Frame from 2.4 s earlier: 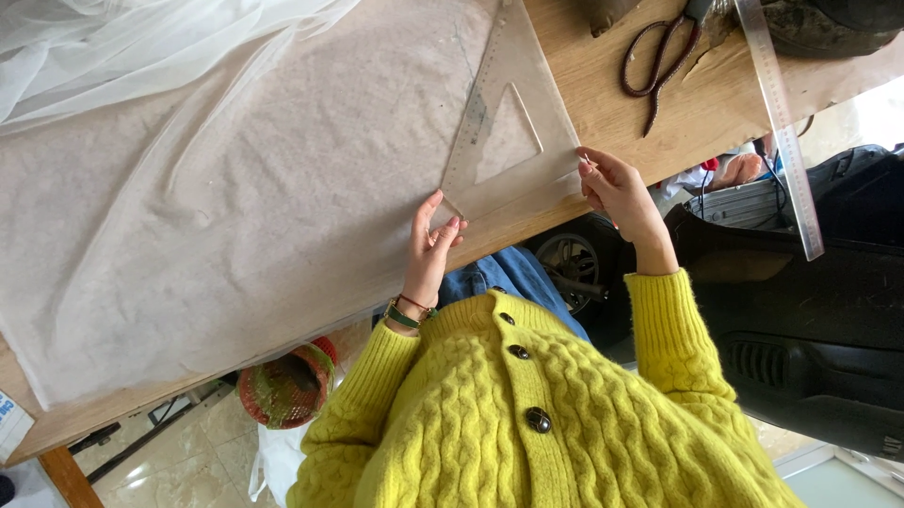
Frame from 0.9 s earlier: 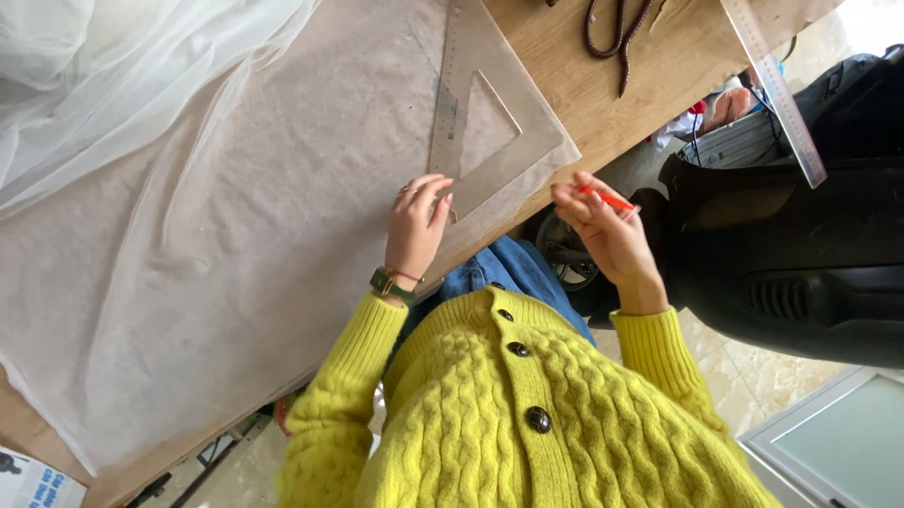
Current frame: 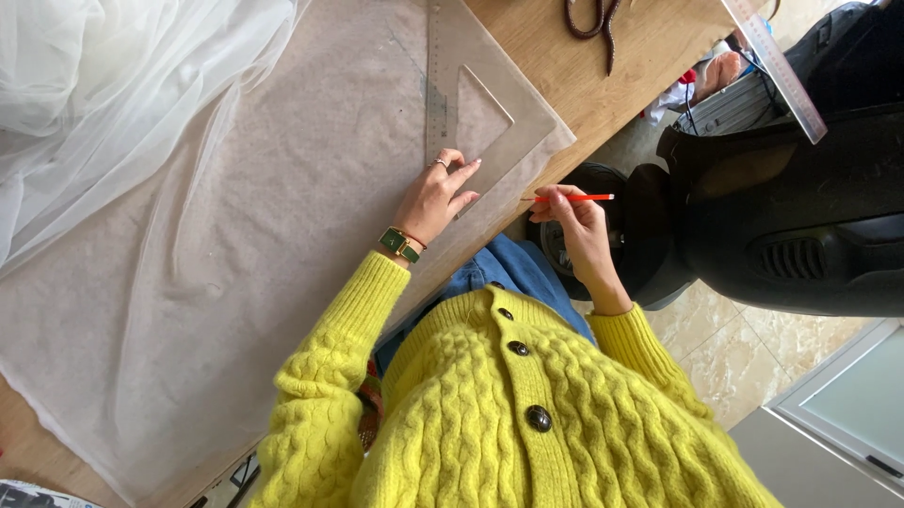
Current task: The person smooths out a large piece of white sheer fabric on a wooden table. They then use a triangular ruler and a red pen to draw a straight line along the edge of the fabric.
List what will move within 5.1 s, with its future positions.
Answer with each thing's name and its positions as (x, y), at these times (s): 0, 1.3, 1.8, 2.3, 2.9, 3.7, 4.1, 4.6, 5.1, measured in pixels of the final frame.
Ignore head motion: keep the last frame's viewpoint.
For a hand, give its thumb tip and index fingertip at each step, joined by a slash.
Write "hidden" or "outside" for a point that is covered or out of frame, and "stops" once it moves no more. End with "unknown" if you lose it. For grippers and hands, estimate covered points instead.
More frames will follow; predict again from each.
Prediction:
red pen: (576, 198) (534, 167) (586, 140) (621, 139) (625, 118) (707, 61) (543, 182) (525, 206) (546, 175)
left hand: (472, 196)/(478, 165) (480, 168)/(520, 156) (475, 188)/(517, 154) (473, 192)/(516, 152) (483, 180)/(517, 152) (468, 172)/(515, 152) (519, 157)/(512, 152) (536, 154)/(507, 157) (525, 144)/(490, 159)
right hand: (559, 190)/(538, 188) (531, 179)/(532, 185) (585, 143)/(573, 146) (640, 133)/(624, 129) (645, 110)/(629, 104) (728, 25)/(707, 48) (548, 171)/(539, 176) (527, 208)/(514, 204) (549, 180)/(535, 178)

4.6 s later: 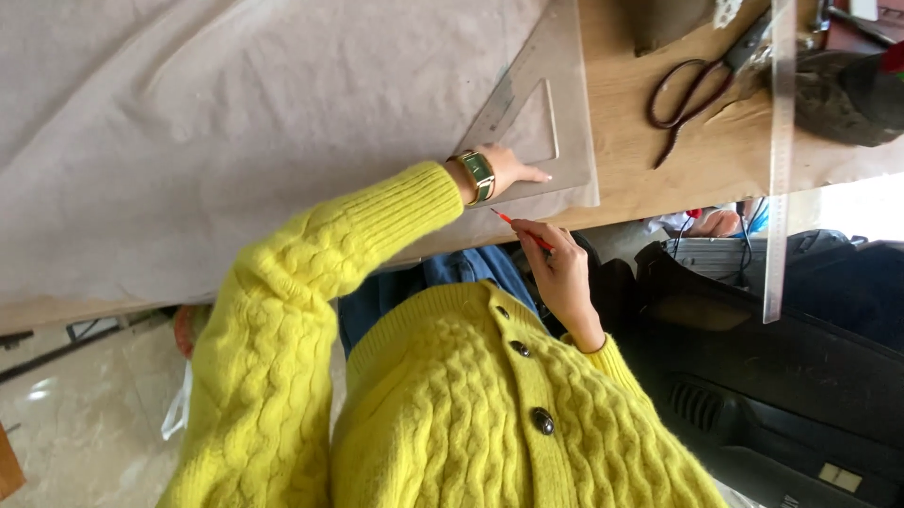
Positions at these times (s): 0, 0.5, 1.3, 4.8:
red pen: (523, 230) (553, 215) (638, 197) hidden
left hand: (555, 192)/(526, 179) (551, 177)/(510, 173) (512, 191)/(538, 178) unknown
right hand: (523, 233)/(514, 222) (554, 220)/(543, 212) (638, 217)/(631, 200) unknown

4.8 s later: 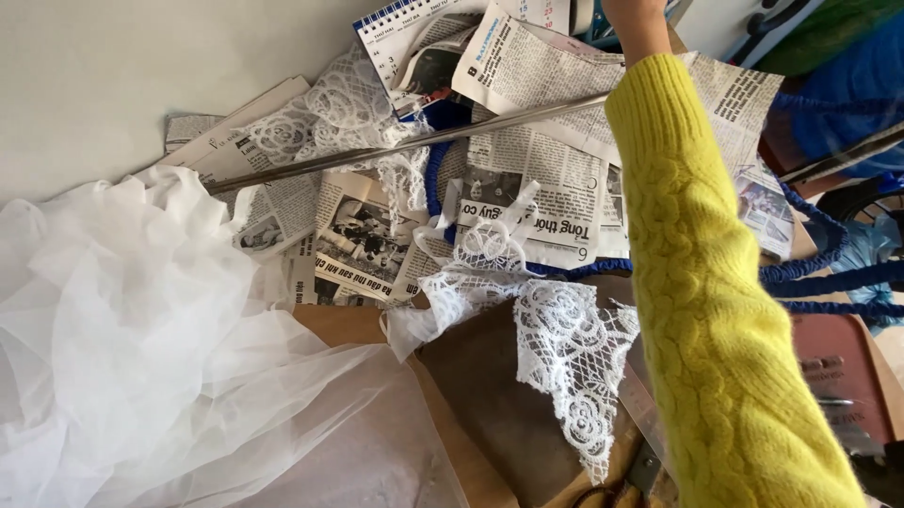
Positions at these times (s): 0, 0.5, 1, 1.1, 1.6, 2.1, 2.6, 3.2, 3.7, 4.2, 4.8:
black pen: hidden hidden (713, 256) (647, 394) outside outside outside outside outside outside outside

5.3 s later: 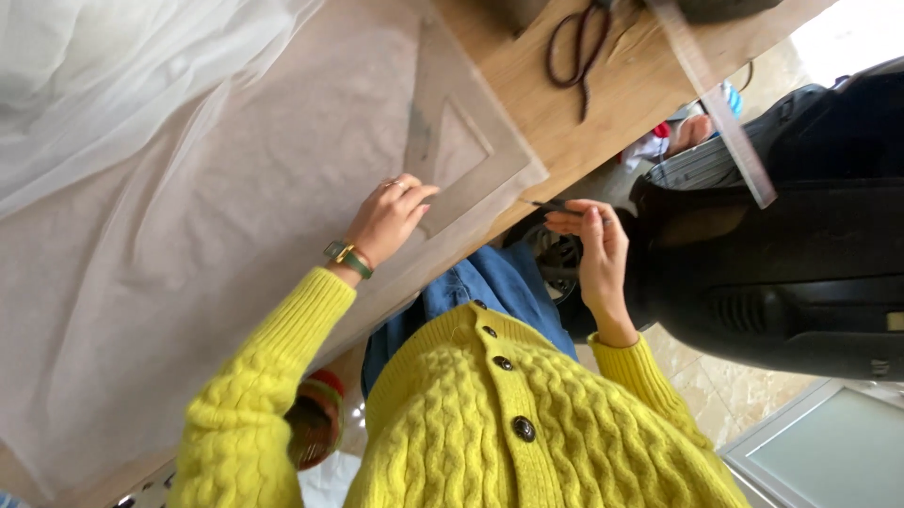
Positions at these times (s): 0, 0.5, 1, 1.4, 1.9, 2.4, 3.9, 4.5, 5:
black pen: (562, 210) (474, 237) (507, 206) (519, 208) (549, 186) (588, 171) (538, 200) (526, 197) (549, 182)
left hand: (427, 206)/(437, 191) (467, 201)/(494, 192) (466, 194)/(504, 181) (456, 214)/(503, 179) (454, 213)/(502, 178) (453, 214)/(500, 178) (454, 207)/(501, 173) stops
right hand: (594, 209)/(571, 203) (486, 238)/(479, 234) (519, 207)/(509, 202) (511, 211)/(506, 210) (551, 186)/(539, 180) (623, 188)/(609, 168) (530, 198)/(527, 186) (516, 200)/(511, 189) (542, 184)/(529, 180)

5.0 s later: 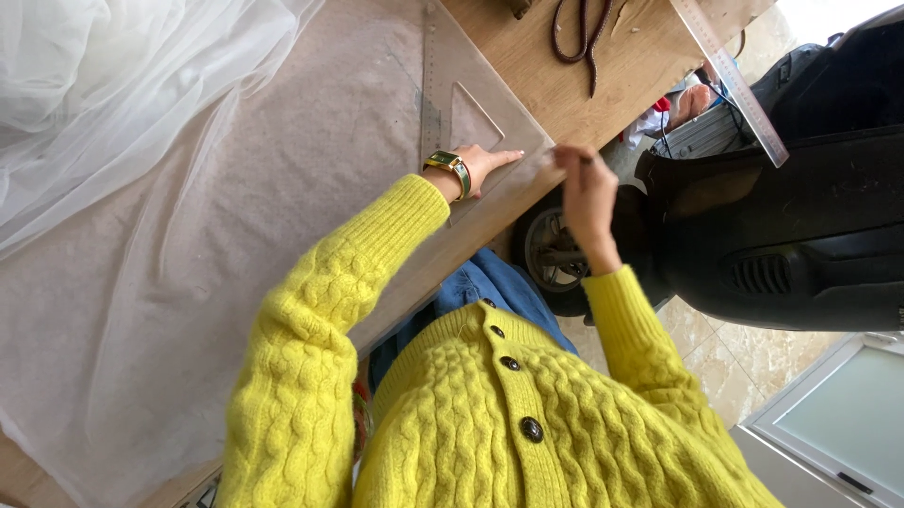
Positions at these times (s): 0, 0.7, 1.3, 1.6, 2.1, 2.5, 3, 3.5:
black pen: (573, 157) (566, 154) (595, 145) (611, 142) (613, 133) (492, 147) (430, 159) (456, 132)
left hand: (476, 201)/(519, 153) (476, 201)/(520, 153) (475, 201)/(520, 151) (475, 201)/(520, 152) (478, 202)/(519, 153) (492, 204)/(484, 169) (476, 193)/(465, 176) (477, 199)/(463, 166)
right hand: (567, 159)/(553, 157) (557, 158)/(546, 158) (590, 148)/(578, 140) (632, 147)/(616, 132) (638, 144)/(627, 129) (492, 146)/(489, 139) (424, 165)/(422, 160) (463, 124)/(455, 127)

